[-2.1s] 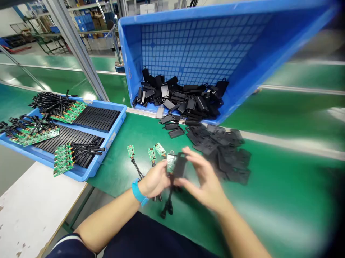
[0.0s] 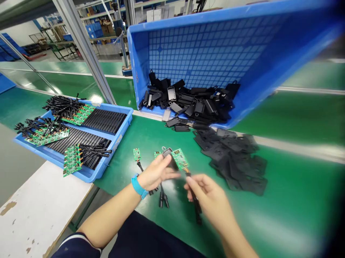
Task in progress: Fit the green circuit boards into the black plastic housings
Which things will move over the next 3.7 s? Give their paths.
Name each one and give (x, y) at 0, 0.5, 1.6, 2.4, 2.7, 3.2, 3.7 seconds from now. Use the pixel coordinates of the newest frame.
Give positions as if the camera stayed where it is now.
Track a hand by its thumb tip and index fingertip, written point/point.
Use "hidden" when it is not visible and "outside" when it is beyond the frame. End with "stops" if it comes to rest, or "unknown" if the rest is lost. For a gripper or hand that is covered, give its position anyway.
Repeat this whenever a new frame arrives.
green circuit board with black cables: (180, 159) (178, 163) (175, 167) (170, 166) (179, 172) hidden hidden
black plastic housing with loop: (168, 156) (174, 160) (175, 167) (171, 167) (180, 176) (183, 180) (181, 174)
flat black plastic cover: hidden hidden hidden (207, 143) (183, 181) (183, 180) (181, 174)
left hand: (170, 156)/(177, 157) (168, 154)/(183, 160) (177, 164)/(177, 163) (168, 164)/(174, 169) (179, 170)/(185, 179) (188, 185)/(189, 180) (185, 182)/(183, 166)
right hand: (186, 177)/(188, 184) (186, 180)/(188, 187) (184, 180)/(181, 185) (205, 153)/(200, 151) (202, 183)/(188, 176) (203, 189)/(189, 182) (189, 180)/(186, 178)

